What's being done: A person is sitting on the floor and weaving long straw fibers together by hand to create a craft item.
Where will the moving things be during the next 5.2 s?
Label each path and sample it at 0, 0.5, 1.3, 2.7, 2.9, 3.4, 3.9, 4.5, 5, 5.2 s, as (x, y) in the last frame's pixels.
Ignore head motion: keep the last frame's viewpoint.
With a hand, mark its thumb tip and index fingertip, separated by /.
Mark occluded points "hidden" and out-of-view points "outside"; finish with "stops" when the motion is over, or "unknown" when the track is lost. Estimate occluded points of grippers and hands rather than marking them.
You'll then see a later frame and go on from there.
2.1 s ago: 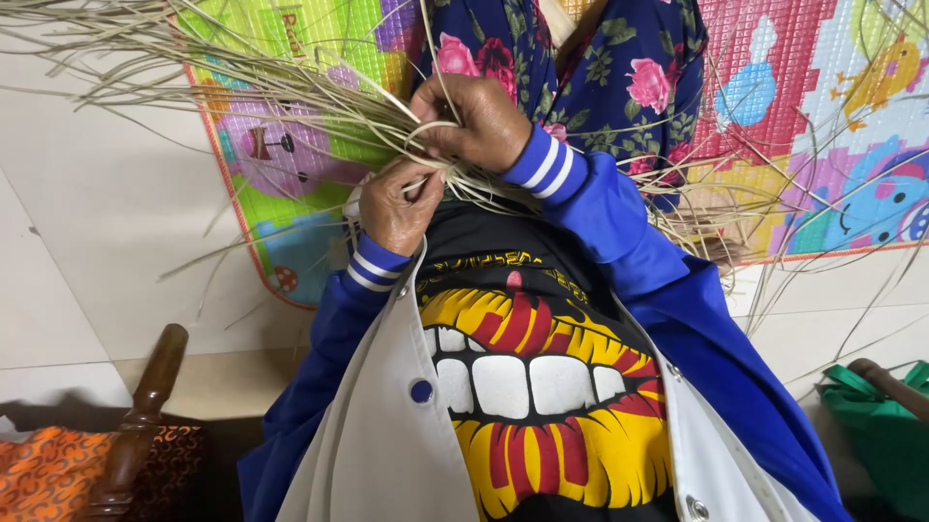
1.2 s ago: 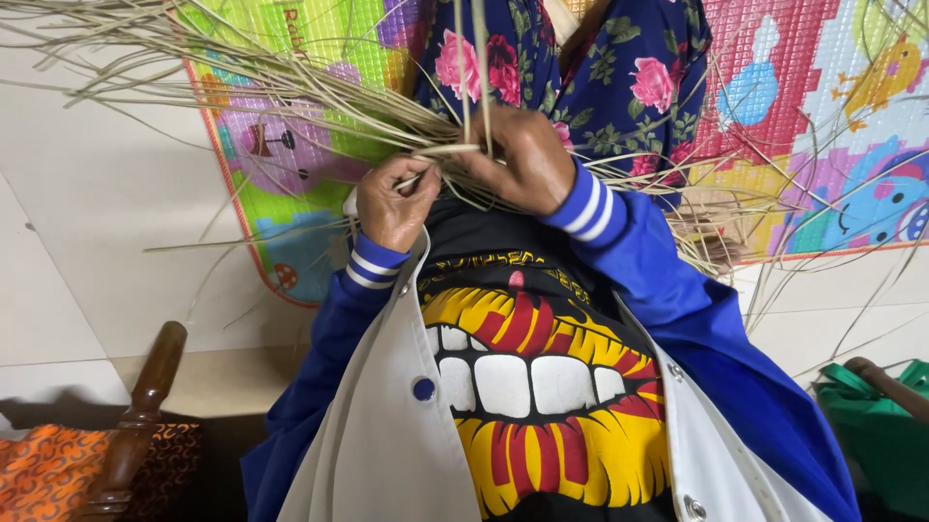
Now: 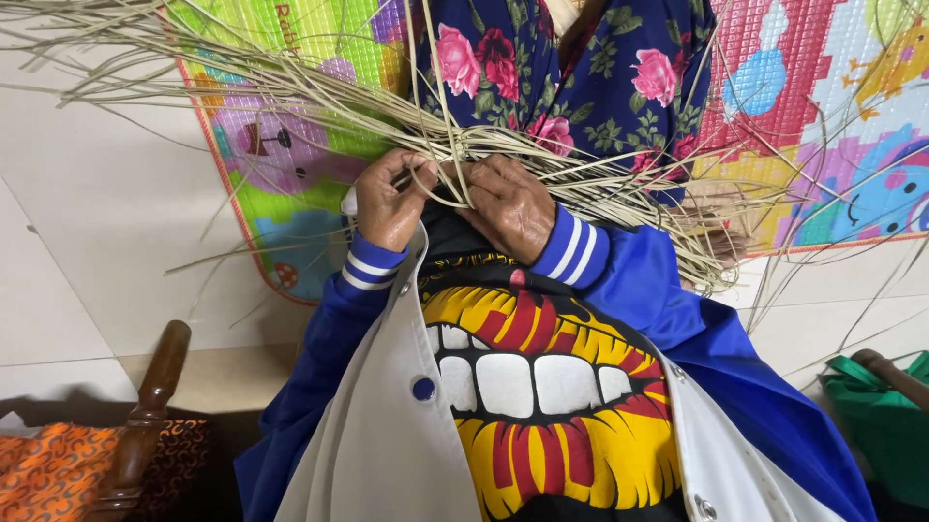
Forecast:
left hand: (434, 164)/(430, 166) (430, 171)/(426, 168) (437, 167)/(432, 167) (443, 171)/(435, 169) (446, 170)/(434, 168) (447, 171)/(433, 170) (446, 172)/(437, 174) (448, 181)/(438, 180) (447, 177)/(439, 168) (447, 171)/(438, 166)
right hand: (449, 201)/(465, 200) (458, 206)/(465, 196) (447, 175)/(470, 173) (449, 163)/(447, 156) (441, 163)/(444, 156) (436, 153)/(442, 145) (450, 146)/(439, 143) (401, 150)/(403, 138) (400, 150)/(404, 146) (439, 141)/(435, 129)

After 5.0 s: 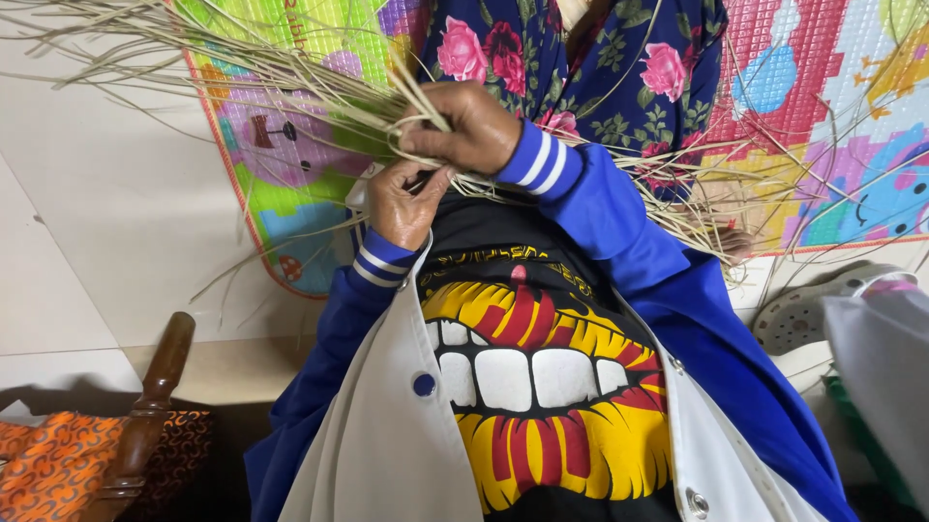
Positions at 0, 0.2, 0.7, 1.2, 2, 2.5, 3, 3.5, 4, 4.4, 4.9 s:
bundle of partly woven straw fibers: (447, 157) (448, 149) (462, 143) stops
right hand: (403, 146)/(407, 142) (442, 136)/(438, 125) (480, 180)/(484, 174) (457, 167)/(444, 138) (459, 186)/(471, 181) (492, 164)/(496, 153) (476, 168)/(487, 165) (473, 176)/(504, 182) (466, 176)/(474, 173) (459, 166)/(477, 173) (452, 229)/(448, 218)

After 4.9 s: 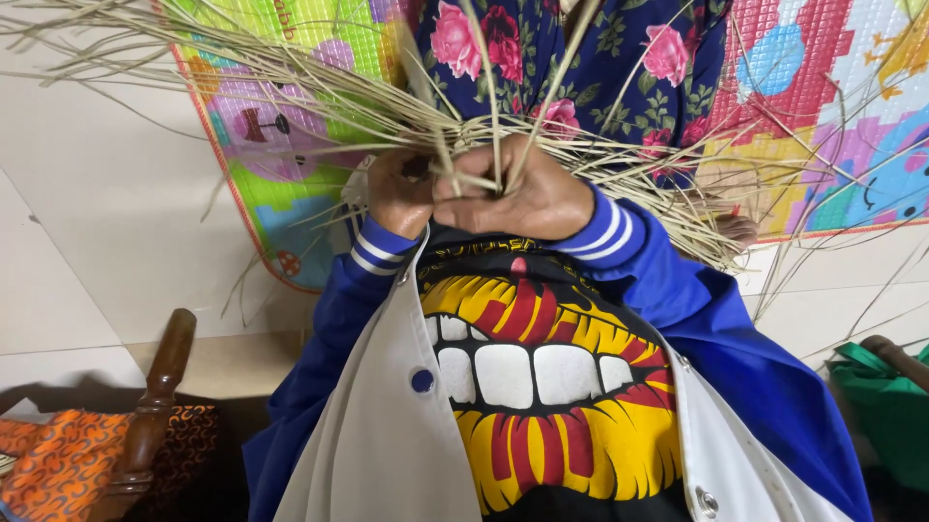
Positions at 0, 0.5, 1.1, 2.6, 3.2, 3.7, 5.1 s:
right hand: (449, 224)/(445, 213) (436, 154)/(420, 139) (436, 157)/(440, 148) (466, 171)/(485, 172) (455, 166)/(472, 165) (509, 141)/(501, 134) (447, 165)/(455, 150)

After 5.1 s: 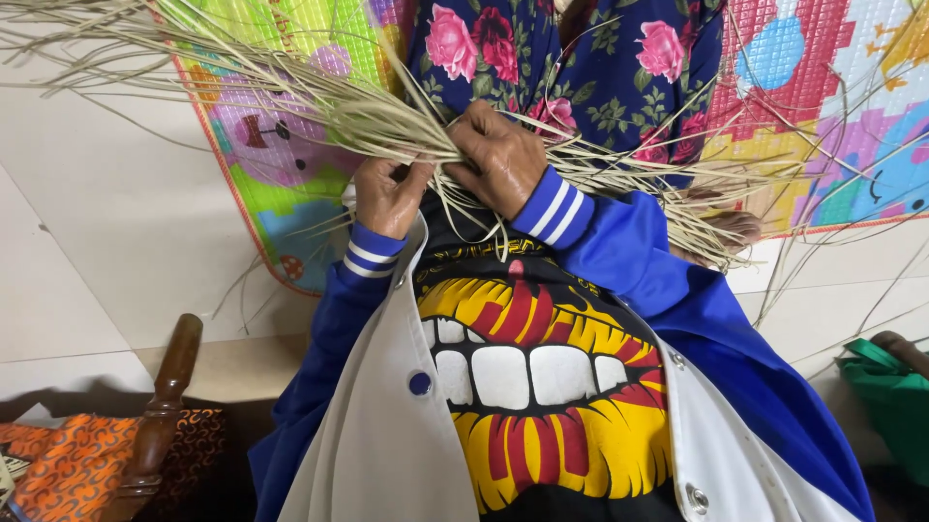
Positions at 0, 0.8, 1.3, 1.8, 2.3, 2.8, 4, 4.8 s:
bundle of partly woven straw fibers: (438, 146) (442, 147) (442, 145) (443, 136) (445, 132) (451, 125) (450, 128) (447, 134)
left hand: (437, 148)/(438, 167) (427, 149)/(426, 155) (430, 155)/(425, 159) (434, 140)/(431, 145) (438, 141)/(432, 146) (448, 133)/(441, 141) (434, 136)/(427, 120) (416, 159)/(418, 162)
right hand: (445, 161)/(453, 146) (446, 171)/(467, 169) (499, 137)/(487, 138) outside (460, 149)/(453, 72) (470, 128)/(476, 96) (460, 120)/(442, 98) (455, 133)/(443, 118)

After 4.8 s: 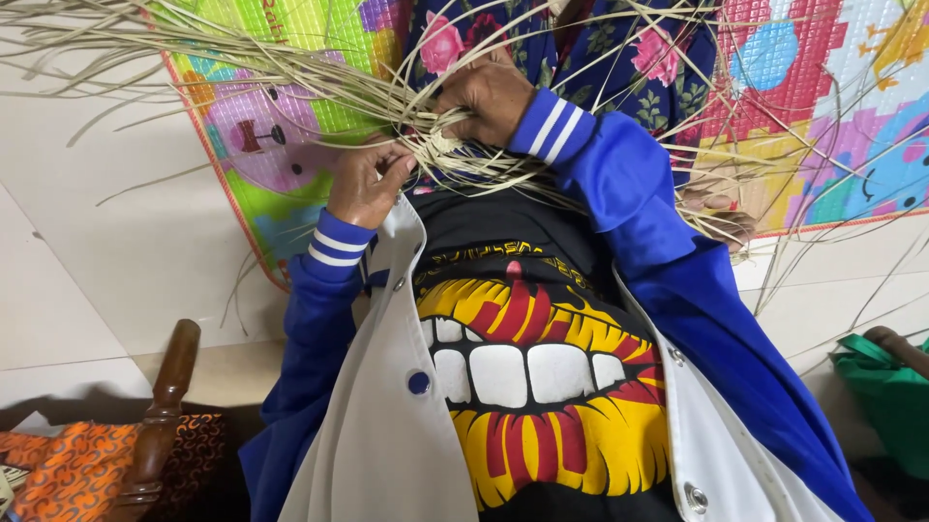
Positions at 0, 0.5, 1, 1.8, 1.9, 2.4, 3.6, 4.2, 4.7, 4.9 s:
left hand: (411, 163)/(413, 166) (422, 153)/(417, 144) (435, 137)/(425, 152) (428, 88)/(407, 87) (355, 6)/(347, 24) (312, 127)/(314, 158) (422, 150)/(426, 149) (422, 137)/(425, 153) (438, 156)/(433, 150) (437, 153)/(434, 149)
right hand: (450, 137)/(438, 123) (452, 134)/(438, 117) (438, 168)/(456, 138) (451, 155)/(462, 148) (451, 157)/(460, 150) (452, 152)/(458, 149) (455, 149)/(456, 148) (655, 226)/(666, 204) (452, 132)/(441, 117) (447, 141)/(442, 133)

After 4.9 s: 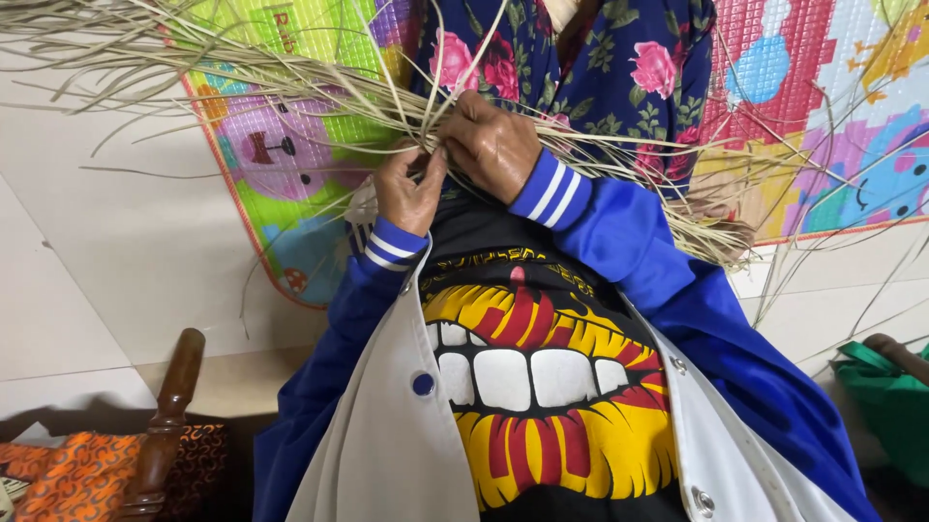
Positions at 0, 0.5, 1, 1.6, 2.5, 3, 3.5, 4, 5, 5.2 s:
bundle of partly woven straw fibers: (436, 133) (434, 128) (440, 124) (480, 143) (459, 147) (455, 149) (453, 152) stops
left hand: (444, 154)/(440, 150) (446, 141)/(445, 143) (449, 148)/(453, 137) (459, 146)/(452, 158) (438, 153)/(424, 154) (451, 167)/(429, 171) (436, 165)/(424, 171) (434, 166)/(422, 184) (432, 165)/(433, 171) (431, 165)/(432, 174)
right hand: (453, 141)/(448, 134) (436, 106)/(438, 102) (455, 134)/(466, 131) (326, 318)/(266, 299) (475, 141)/(462, 132) (465, 142)/(457, 136) (460, 155)/(450, 141) (458, 146)/(455, 148) (438, 142)/(436, 132) (457, 158)/(441, 137)

